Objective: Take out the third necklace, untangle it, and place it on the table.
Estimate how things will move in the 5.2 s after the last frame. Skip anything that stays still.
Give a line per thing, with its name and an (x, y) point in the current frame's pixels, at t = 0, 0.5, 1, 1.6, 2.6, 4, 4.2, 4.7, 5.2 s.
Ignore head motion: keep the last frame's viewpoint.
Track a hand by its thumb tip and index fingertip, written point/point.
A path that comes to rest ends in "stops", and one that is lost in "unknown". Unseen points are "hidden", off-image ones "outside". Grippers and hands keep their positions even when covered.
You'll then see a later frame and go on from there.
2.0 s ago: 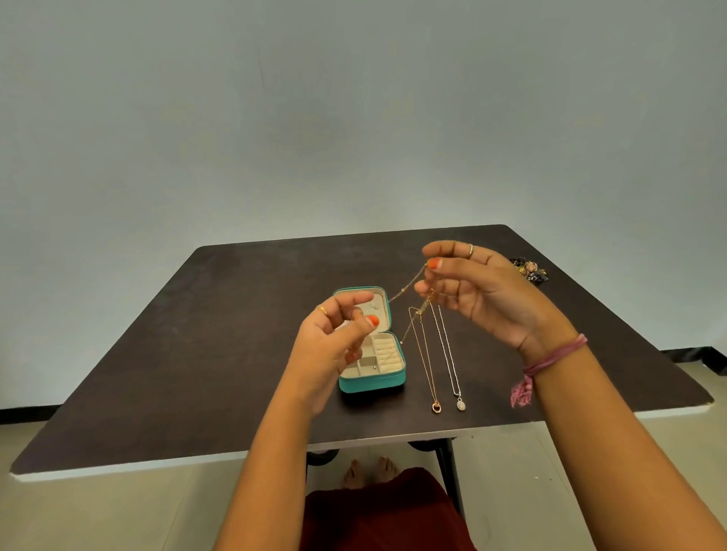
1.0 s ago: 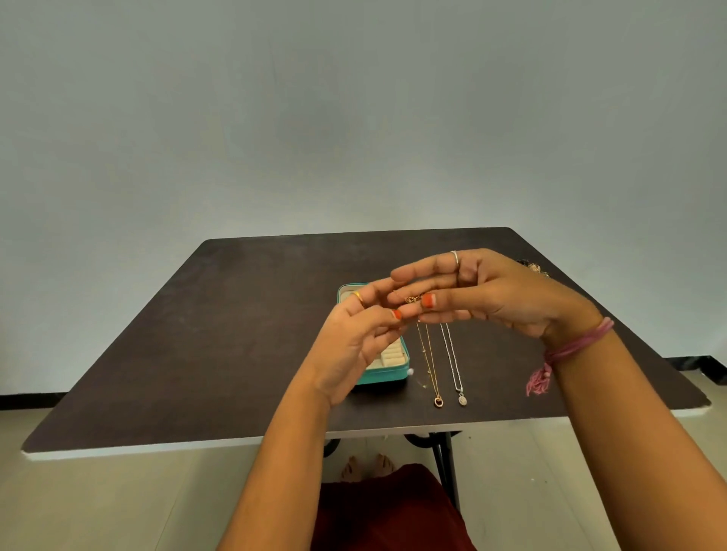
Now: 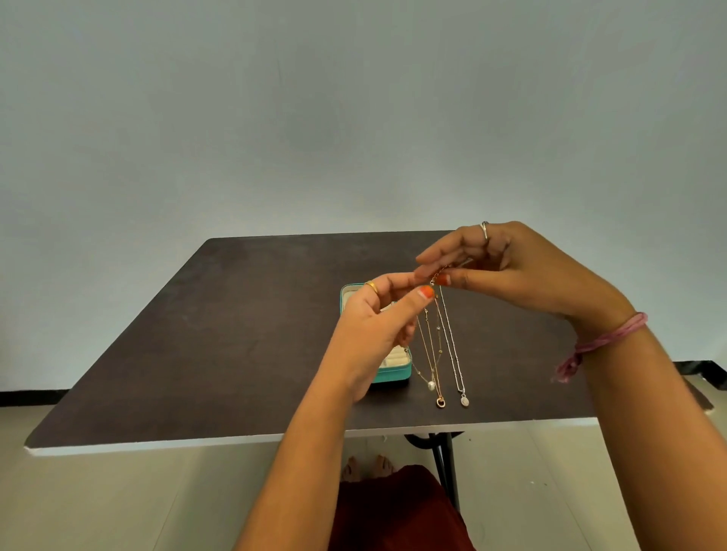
gold beaded necklace with pearl: (433, 335) (425, 327) (426, 317) (428, 321) (415, 321) (408, 332) (410, 327) (411, 327) (407, 335)
left hand: (429, 293)/(431, 280) (415, 285)/(427, 282) (414, 288)/(429, 285) (421, 293)/(429, 288) (393, 271)/(403, 279) (411, 276)/(426, 275) (403, 276)/(418, 278) (401, 281)/(416, 289) (398, 286)/(412, 294)
right hand: (441, 278)/(420, 260) (437, 273)/(431, 251) (443, 248)/(448, 225) (437, 255)/(439, 235) (438, 254)/(438, 244) (430, 254)/(434, 241) (433, 262)/(427, 255) (425, 282)/(416, 279) (419, 289)/(412, 289)

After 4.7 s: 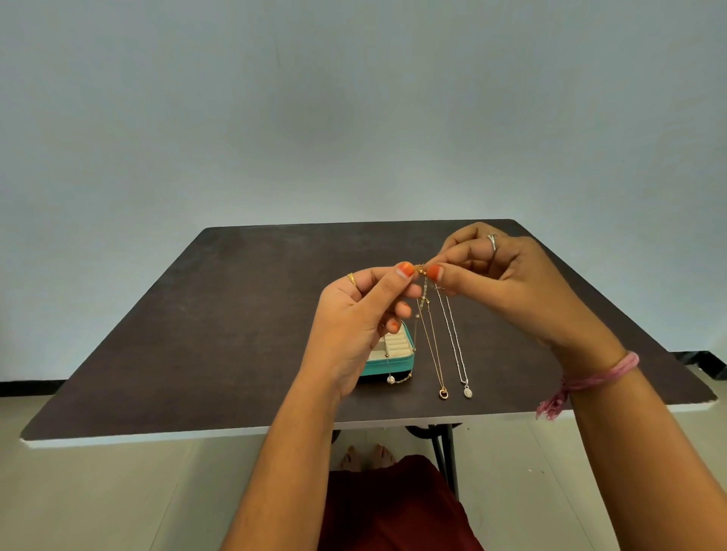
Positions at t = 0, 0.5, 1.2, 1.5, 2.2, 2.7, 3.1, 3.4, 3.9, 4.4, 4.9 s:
gold beaded necklace with pearl: (417, 318) (413, 326) (399, 331) (394, 345) (401, 346) (402, 348) (395, 343) (406, 339) (382, 346) (390, 334) (390, 344)
left hand: (408, 270)/(423, 278) (404, 276)/(418, 284) (403, 289)/(410, 287) (400, 296)/(406, 297) (396, 294)/(405, 296) (395, 298)/(404, 300) (391, 288)/(403, 292) (400, 291)/(406, 295) (386, 293)/(395, 300) (383, 292)/(389, 295) (386, 303)/(395, 309)
right hand: (433, 271)/(422, 268) (427, 279)/(418, 279) (407, 286)/(408, 288) (402, 300)/(413, 296) (406, 295)/(404, 297) (404, 296)/(403, 297) (401, 288)/(405, 295) (397, 286)/(396, 300) (389, 296)/(389, 307) (394, 294)/(395, 298) (391, 301)/(381, 309)

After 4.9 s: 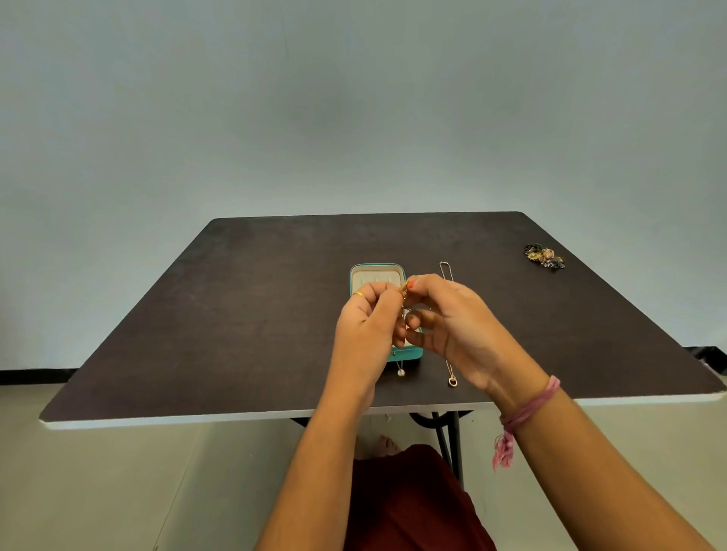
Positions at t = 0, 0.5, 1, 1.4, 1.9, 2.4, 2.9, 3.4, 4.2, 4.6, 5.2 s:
gold beaded necklace with pearl: (403, 329) (394, 365) (390, 363) (403, 336) (403, 326) (418, 324) (418, 326) (411, 334) (414, 341) (416, 340) (412, 348)
left hand: (399, 289)/(408, 295) (388, 321)/(399, 319) (390, 312)/(403, 314) (396, 303)/(409, 312) (400, 296)/(408, 313) (399, 295)/(416, 303) (428, 299)/(432, 303) (423, 298)/(429, 293) (408, 290)/(418, 290) (411, 294)/(423, 297) (414, 307)/(421, 315)
right hand: (404, 287)/(394, 295) (394, 311)/(390, 320) (395, 307)/(394, 316) (401, 298)/(391, 314) (413, 284)/(412, 306) (433, 275)/(425, 284) (433, 274)/(429, 297) (432, 278)/(424, 292) (418, 287)/(409, 293) (425, 291)/(412, 286) (424, 307)/(420, 309)

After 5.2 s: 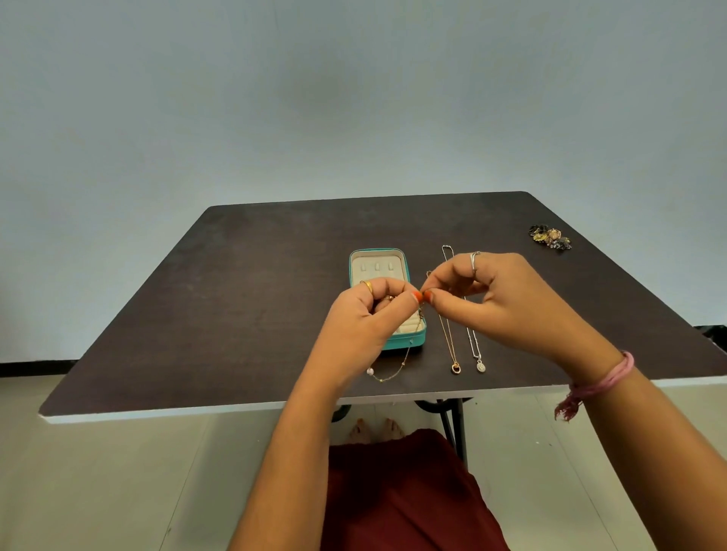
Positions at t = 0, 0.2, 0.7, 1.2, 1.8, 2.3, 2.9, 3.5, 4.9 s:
gold beaded necklace with pearl: (413, 336) (414, 344) (415, 328) (411, 332) (412, 322) (423, 327) (422, 323) (408, 328) (441, 331)
left hand: (414, 294)/(423, 302) (419, 299)/(429, 308) (415, 291)/(422, 295) (418, 287)/(423, 280) (400, 279)/(400, 284) (404, 273)/(417, 275) (407, 276)/(418, 264) (391, 280)/(404, 279) (443, 270)/(456, 279)
right hand: (425, 294)/(421, 296) (429, 295)/(422, 300) (427, 286)/(419, 292) (421, 282)/(422, 291) (415, 284)/(416, 293) (425, 277)/(419, 295) (420, 260)/(403, 282) (426, 255)/(421, 282) (459, 257)/(452, 249)

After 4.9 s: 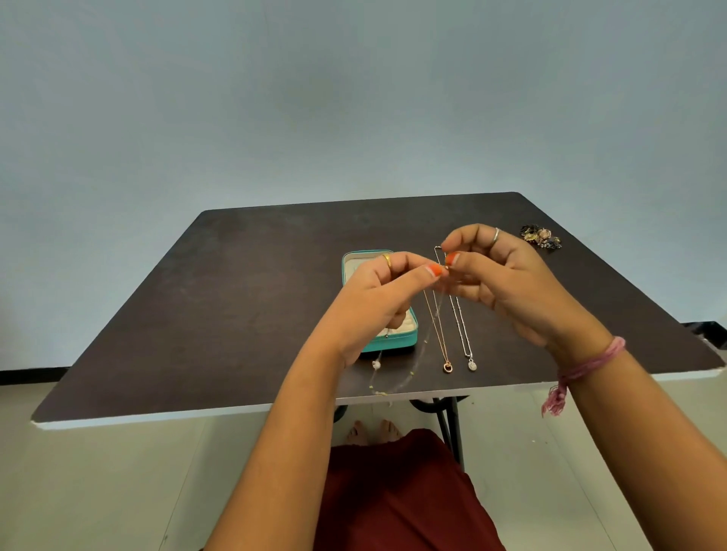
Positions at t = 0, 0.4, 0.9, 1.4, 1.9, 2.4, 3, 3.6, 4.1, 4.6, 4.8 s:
gold beaded necklace with pearl: (429, 329) (442, 326) (465, 299) (485, 256) (510, 236) (524, 243) (532, 261) (519, 299) (500, 308) (493, 309) (494, 310)
left hand: (430, 270)/(444, 278) (407, 250)/(425, 252) (416, 269)/(421, 275) (425, 282)/(430, 280) (457, 291)/(460, 288) (479, 302)/(484, 299) (513, 330)/(505, 323) (536, 349)/(532, 349) (523, 343)/(521, 346) (515, 346)/(510, 341) (514, 344)/(510, 341)
right hand: (446, 257)/(439, 249) (448, 253)/(431, 244) (487, 254)/(478, 252) (522, 188)/(500, 166) (553, 155)/(532, 134) (554, 155)/(542, 145) (536, 176)/(526, 167) (498, 247)/(490, 243) (476, 269)/(469, 269) (471, 270)/(464, 270) (470, 272)/(465, 269)

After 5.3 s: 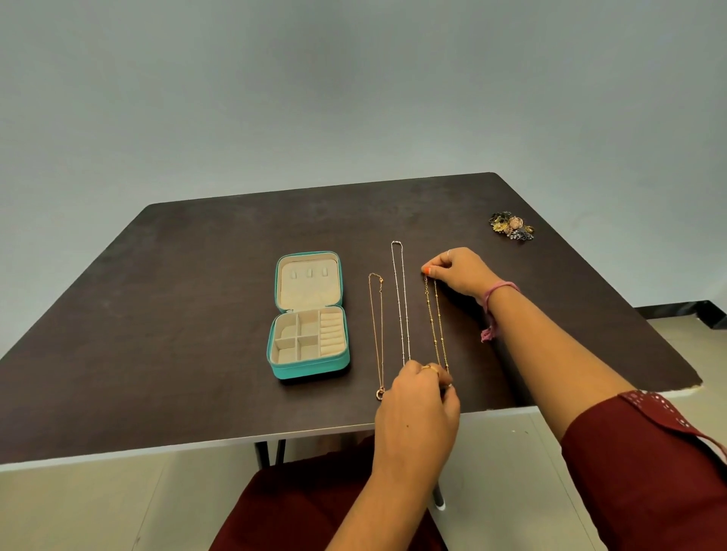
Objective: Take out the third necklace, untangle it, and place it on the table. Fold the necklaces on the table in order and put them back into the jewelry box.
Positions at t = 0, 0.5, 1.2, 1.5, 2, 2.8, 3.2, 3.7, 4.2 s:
gold beaded necklace with pearl: (435, 324) (434, 339) stops
rose gold necklace with ring pendant: (377, 334) (377, 334) (374, 333) (374, 333) (356, 335) hidden hidden hidden hidden
left hand: (454, 371)/(451, 361) (379, 339)/(386, 340) (337, 317)/(335, 312) (332, 317)/(331, 312) (286, 294)/(285, 290) (308, 213)/(343, 229) (287, 199)/(321, 202) (255, 140)/(292, 160) (195, 83)/(234, 83)
right hand: (427, 268)/(423, 269) (439, 246)/(427, 247) (376, 264)/(381, 271) (381, 264)/(384, 276) (371, 252)/(369, 262) (329, 167)/(322, 182) (310, 166)/(299, 178) (304, 181)/(290, 183) (315, 240)/(294, 226)

